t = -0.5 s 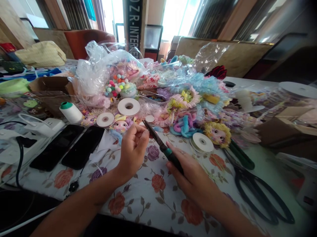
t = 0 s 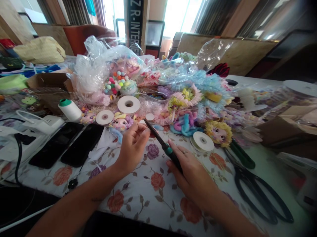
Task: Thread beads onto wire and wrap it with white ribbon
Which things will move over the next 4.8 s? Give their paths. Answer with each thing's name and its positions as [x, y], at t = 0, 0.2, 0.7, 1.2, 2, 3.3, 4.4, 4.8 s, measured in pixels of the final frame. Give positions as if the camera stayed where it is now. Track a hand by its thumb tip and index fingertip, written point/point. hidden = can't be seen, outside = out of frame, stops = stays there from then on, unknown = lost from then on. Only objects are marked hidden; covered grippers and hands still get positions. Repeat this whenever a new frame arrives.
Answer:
green-handled needle-nose pliers: [165, 147] [166, 147] [167, 148] [166, 149] [169, 148] [172, 149] [176, 144] [176, 146]
thin beaded wire: [148, 127] [148, 128] [149, 129] [150, 127] [151, 128] [154, 131] hidden hidden
left hand: [150, 129]/[150, 134] [150, 129]/[151, 134] [152, 130]/[152, 135] [153, 130]/[154, 133] [153, 130]/[151, 136] [155, 132]/[154, 138] [156, 138]/[156, 140] [157, 140]/[158, 138]
right hand: [170, 159]/[166, 139] [169, 160]/[165, 142] [169, 160]/[165, 152] [168, 159]/[163, 154] [171, 159]/[166, 145] [175, 156]/[170, 139] [186, 153]/[183, 131] [188, 151]/[182, 136]

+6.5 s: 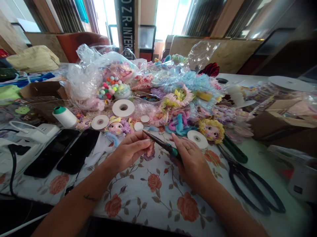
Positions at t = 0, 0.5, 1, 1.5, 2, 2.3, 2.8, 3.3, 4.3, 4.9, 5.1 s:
green-handled needle-nose pliers: [170, 149] [184, 136] [202, 136] [185, 142] [177, 147] [177, 145] [186, 140] [185, 141] [191, 140] [185, 152] [194, 149]
thin beaded wire: hidden [153, 139] [148, 138] [165, 159] [165, 159] [165, 158] [151, 144] hidden hidden hidden hidden
left hand: [149, 141]/[150, 144] [152, 139]/[152, 141] [147, 136]/[147, 140] [164, 160]/[164, 161] [163, 159]/[163, 161] [163, 159]/[164, 161] [152, 146]/[151, 149] [145, 150]/[145, 152] [150, 145]/[150, 146] [146, 148]/[145, 146] [145, 148]/[145, 151]
right hand: [179, 153]/[171, 133] [185, 145]/[179, 139] [197, 139]/[188, 133] [172, 157]/[174, 147] [168, 158]/[170, 151] [168, 157]/[170, 150] [177, 146]/[175, 144] [179, 147]/[178, 148] [184, 145]/[178, 142] [191, 159]/[191, 158] [194, 160]/[193, 157]

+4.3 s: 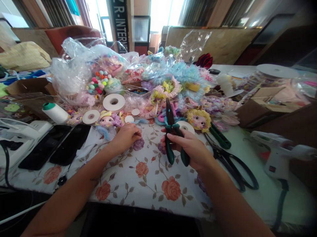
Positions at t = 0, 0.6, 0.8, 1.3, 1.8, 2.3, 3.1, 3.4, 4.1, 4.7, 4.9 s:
green-handled needle-nose pliers: [172, 127] [171, 140] [177, 136] [150, 165] [147, 167] stops
thin white ribbon strip: hidden hidden hidden hidden hidden [168, 134] [177, 110] [157, 120] [143, 127] [181, 134] [172, 141]
thin beaded wire: hidden hidden hidden [136, 127] [137, 128] [150, 140] [109, 111] [121, 120] hidden hidden hidden
left hand: [140, 136]/[140, 138] [134, 139]/[134, 137] [134, 139]/[134, 141] [136, 125]/[134, 128] [138, 128]/[137, 129] [148, 140]/[147, 142] [108, 110]/[107, 109] [119, 120]/[118, 117] [151, 149]/[150, 150] [137, 129]/[138, 132] [159, 162]/[158, 161]
right hand: [166, 133]/[163, 131] [176, 147]/[177, 146] [178, 146]/[178, 144] [156, 180]/[157, 166] [170, 141]/[170, 144] [168, 135]/[169, 139] [257, 110]/[255, 118] [202, 116]/[199, 120] [152, 149]/[147, 137] [194, 118]/[193, 122] [181, 122]/[180, 128]

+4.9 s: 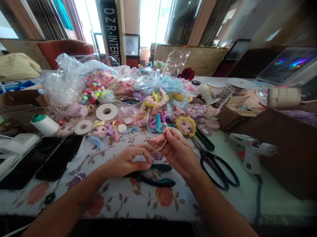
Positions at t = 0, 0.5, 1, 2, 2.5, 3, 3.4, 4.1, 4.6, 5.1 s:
large black scissors: [210, 160] [210, 160] [210, 160] [210, 160] [210, 160] [210, 160] [210, 160] [176, 159] [152, 158] [152, 158]
thin white ribbon strip: [160, 146] [163, 132] [149, 132] [154, 139] [153, 139] [158, 132] [150, 135] [135, 131] [136, 133] [136, 133]
thin beaded wire: hidden [109, 126] [100, 119] [143, 152] [139, 148] [134, 146] [130, 139] [129, 135] [131, 136] [131, 137]
left hand: [150, 167]/[150, 166] [106, 130]/[104, 129] [97, 118]/[94, 118] [142, 154]/[143, 156] [138, 148]/[138, 149] [134, 146]/[133, 147] [131, 139]/[129, 140] [129, 135]/[128, 135] [131, 137]/[132, 137] [132, 138]/[132, 138]
right hand: [167, 129]/[167, 134] [222, 119]/[228, 127] [189, 122]/[192, 124] [147, 149]/[147, 145] [148, 144]/[149, 144] [156, 133]/[157, 135] [167, 138]/[169, 144] unknown

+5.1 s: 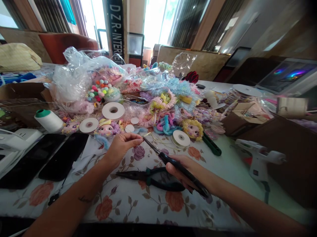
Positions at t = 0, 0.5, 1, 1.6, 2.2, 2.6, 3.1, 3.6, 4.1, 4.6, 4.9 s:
large black scissors: [173, 163] [173, 164] [173, 163] [176, 163] [176, 163] [175, 163] [175, 163] [216, 156] [218, 167] [221, 165] [221, 165]
thin white ribbon strip: [147, 135] [147, 136] hidden hidden hidden hidden hidden hidden hidden [145, 128] [144, 124]
thin beaded wire: [142, 138] [142, 139] [142, 140] [142, 139] [143, 140] [143, 141] [143, 142] [139, 136] [125, 124] [116, 119] [120, 121]
left hand: [143, 140]/[142, 139] [143, 140]/[142, 140] [142, 140]/[142, 140] [142, 140]/[141, 140] [142, 141]/[142, 141] [143, 142]/[142, 142] [143, 142]/[142, 143] [139, 136]/[138, 136] [123, 124]/[124, 122] [113, 117]/[110, 117] [117, 120]/[116, 119]
right hand: [162, 169]/[175, 174] [162, 168]/[177, 175] [160, 167]/[175, 173] [162, 164]/[178, 173] [164, 165]/[176, 171] [165, 165]/[177, 171] [164, 169]/[177, 171] [199, 153]/[209, 162] [213, 160]/[221, 164] [153, 144]/[153, 147] [163, 134]/[162, 137]

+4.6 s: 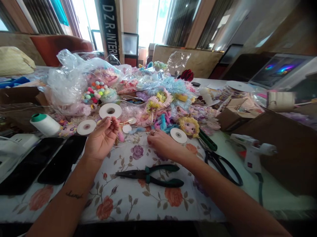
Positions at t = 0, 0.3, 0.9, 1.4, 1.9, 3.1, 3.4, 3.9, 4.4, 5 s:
thin white ribbon strip: [142, 127] [141, 124] [136, 124] [150, 121] [145, 133] [149, 144] [149, 144] [149, 145] [148, 147] hidden
thin beaded wire: [113, 120] [117, 121] [127, 131] [120, 124] [136, 135] [141, 140] [142, 141] [143, 145] [147, 148] hidden
left hand: [109, 118]/[107, 119] [114, 121]/[113, 120] [126, 133]/[127, 132] [116, 122]/[117, 121] [133, 133]/[133, 132] [140, 140]/[136, 138] [140, 140]/[139, 139] [142, 145]/[139, 141] [147, 151]/[147, 148] [146, 148]/[150, 146]
right hand: [150, 142]/[151, 146] [160, 132]/[159, 136] [140, 123]/[135, 121] [189, 107]/[188, 106] [158, 137]/[152, 129] [152, 145]/[151, 147] [153, 145]/[151, 146] [152, 145]/[151, 147] [149, 147]/[148, 149] [149, 146]/[150, 149]

